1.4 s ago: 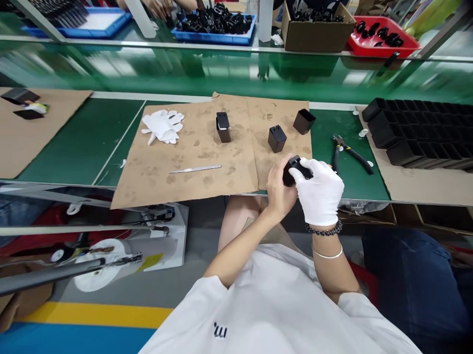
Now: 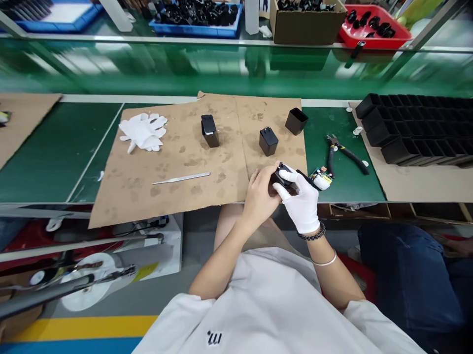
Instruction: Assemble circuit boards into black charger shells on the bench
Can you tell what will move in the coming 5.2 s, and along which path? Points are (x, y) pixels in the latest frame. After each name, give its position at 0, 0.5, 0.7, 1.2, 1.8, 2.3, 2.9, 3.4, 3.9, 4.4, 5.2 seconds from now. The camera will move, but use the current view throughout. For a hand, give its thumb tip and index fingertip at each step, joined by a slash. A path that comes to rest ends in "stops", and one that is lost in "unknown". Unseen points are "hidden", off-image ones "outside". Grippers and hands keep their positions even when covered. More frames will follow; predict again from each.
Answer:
black charger shell: (281, 179) (279, 173) (290, 169) (271, 177) (271, 179) (272, 178) (285, 172) (292, 162) (312, 65) (307, 73) (295, 69)
left hand: (278, 187)/(280, 165) (250, 182)/(249, 170) (249, 182)/(249, 170) (249, 182)/(251, 171) (264, 182)/(266, 166) (258, 182)/(260, 165) (246, 178)/(239, 160) (259, 183)/(264, 175) (262, 179)/(265, 181) (261, 178)/(265, 180) (264, 180)/(263, 185)
right hand: (276, 182)/(277, 171) (275, 179)/(274, 170) (281, 178)/(279, 167) (270, 184)/(266, 174) (267, 188)/(268, 168) (269, 184)/(267, 174) (289, 168)/(286, 166) (297, 167)/(295, 158) (318, 84)/(333, 71) (311, 86)/(315, 69) (401, 147)/(406, 149)

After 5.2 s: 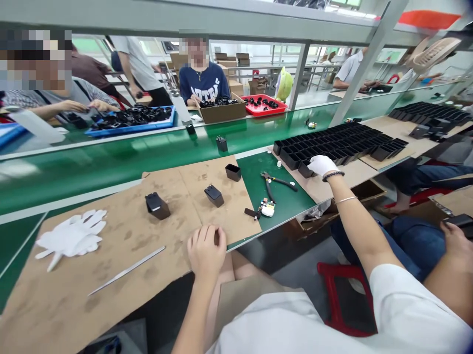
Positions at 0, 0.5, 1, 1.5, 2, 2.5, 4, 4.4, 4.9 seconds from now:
black charger shell: (234, 172) (234, 172) (234, 172) (224, 162) (212, 218) (209, 218) (220, 223) (221, 220) (226, 226)
circuit board with plug cap: (265, 208) (265, 208) (265, 208) (265, 208) hidden hidden (259, 202) (256, 199) (262, 221)
black charger with plug prongs: (214, 196) (214, 196) (214, 196) (217, 193) (177, 250) (184, 244) (172, 225) stops
bunch of empty black shells: (306, 169) (278, 167) (228, 192) (233, 186) stops
left hand: (218, 228)/(220, 233) (217, 229)/(220, 231) (217, 229)/(221, 232) (225, 200)/(205, 175) (190, 248)/(154, 228) (200, 246)/(174, 228) (233, 227)/(216, 214) (227, 226)/(219, 222) (215, 231)/(216, 232)
right hand: (306, 165)/(309, 165) (280, 164)/(282, 165) (231, 186)/(234, 189) (222, 164)/(219, 151) (216, 222)/(195, 216) (227, 218)/(220, 209) (256, 207)/(254, 201) (255, 195)/(257, 192) (242, 249)/(257, 231)

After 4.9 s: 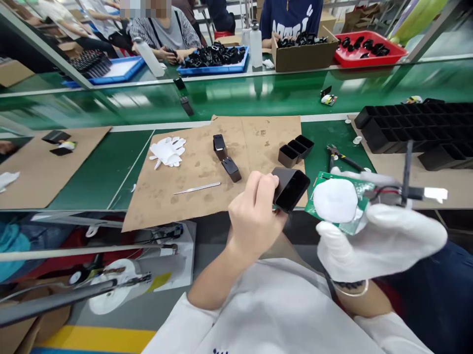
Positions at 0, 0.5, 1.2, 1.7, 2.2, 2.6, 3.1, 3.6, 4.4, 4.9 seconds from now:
black charger shell: (290, 189) (292, 195) (296, 194) (290, 190) (281, 189) (272, 186) (279, 190) (276, 190) (284, 186) (287, 187)
circuit board with plug cap: (338, 202) (318, 213) (314, 211) (302, 206) (294, 203) (279, 187) (281, 187) (280, 188) (285, 181) hidden
left hand: (275, 189)/(280, 191) (281, 196)/(287, 195) (283, 195)/(292, 196) (278, 194)/(287, 193) (274, 193)/(280, 190) (274, 188)/(270, 185) (285, 203)/(280, 170) (284, 208)/(284, 182) (292, 193)/(279, 179) (284, 192)/(281, 175)
right hand: (302, 220)/(325, 209) (284, 226)/(309, 216) (289, 217)/(325, 223) unknown

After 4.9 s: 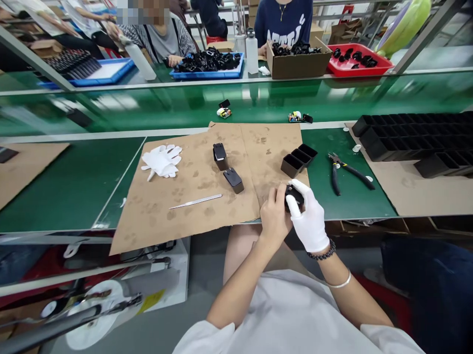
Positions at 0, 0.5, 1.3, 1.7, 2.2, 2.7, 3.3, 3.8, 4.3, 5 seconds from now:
black charger shell: (293, 198) (289, 198) (291, 195) (296, 193) (298, 199) (285, 191) (251, 132) (238, 108) stops
circuit board with plug cap: (224, 110) (224, 110) (224, 110) (224, 110) (224, 110) (224, 110) (224, 110) (142, 109) (194, 72) (276, 150)
circuit board with plug cap: (296, 117) (296, 117) (296, 117) (296, 117) (296, 117) (296, 117) (296, 117) (175, 110) (217, 145) (288, 204)
left hand: (288, 202)/(285, 184) (287, 204)/(284, 182) (275, 198)/(271, 190) (275, 201)/(275, 192) (277, 201)/(278, 196) (280, 204)/(280, 200) (175, 114)/(158, 104) (160, 113)/(140, 111) (205, 86)/(200, 81) (289, 165)/(288, 147)
right hand: (290, 193)/(290, 179) (285, 203)/(281, 192) (289, 198)/(288, 190) (301, 188)/(300, 181) (306, 187)/(298, 185) (298, 190)/(301, 184) (268, 102)/(270, 96) (207, 125)/(208, 116) unknown

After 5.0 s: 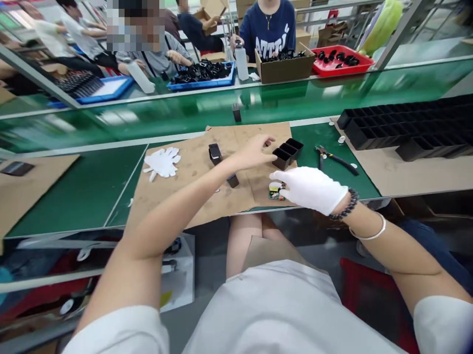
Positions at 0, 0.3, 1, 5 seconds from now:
black charger shell: (281, 159) (285, 161) (280, 183) (303, 196)
circuit board with plug cap: (265, 146) (251, 149) stops
circuit board with plug cap: (276, 190) (275, 189) (309, 192) hidden
left hand: (277, 157)/(276, 142) (289, 162)/(283, 151) (283, 197)/(277, 174) (308, 204)/(305, 179)
right hand: (279, 191)/(271, 182) (267, 190)/(272, 184) (318, 188)/(313, 182) unknown

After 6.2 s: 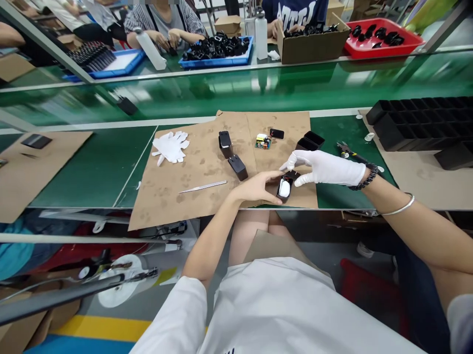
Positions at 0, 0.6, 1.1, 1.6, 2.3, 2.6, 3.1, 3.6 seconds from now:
black charger shell: (283, 190) (291, 186) (292, 186) (298, 185) (305, 178) (293, 186) (307, 175) (298, 89)
circuit board with plug cap: (285, 186) (294, 179) hidden hidden hidden hidden hidden hidden
left hand: (283, 206)/(292, 175) (297, 193)/(288, 179) (295, 195)/(289, 178) (274, 180)/(274, 175) (273, 179)/(274, 176) (275, 184)/(274, 182) (271, 182)/(271, 183) (279, 193)/(281, 197)
right hand: (291, 184)/(289, 172) (289, 180)/(290, 174) (287, 195)/(289, 182) (297, 189)/(297, 185) (300, 187)/(298, 179) (290, 191)/(291, 186) (315, 171)/(304, 176) (297, 95)/(305, 83)

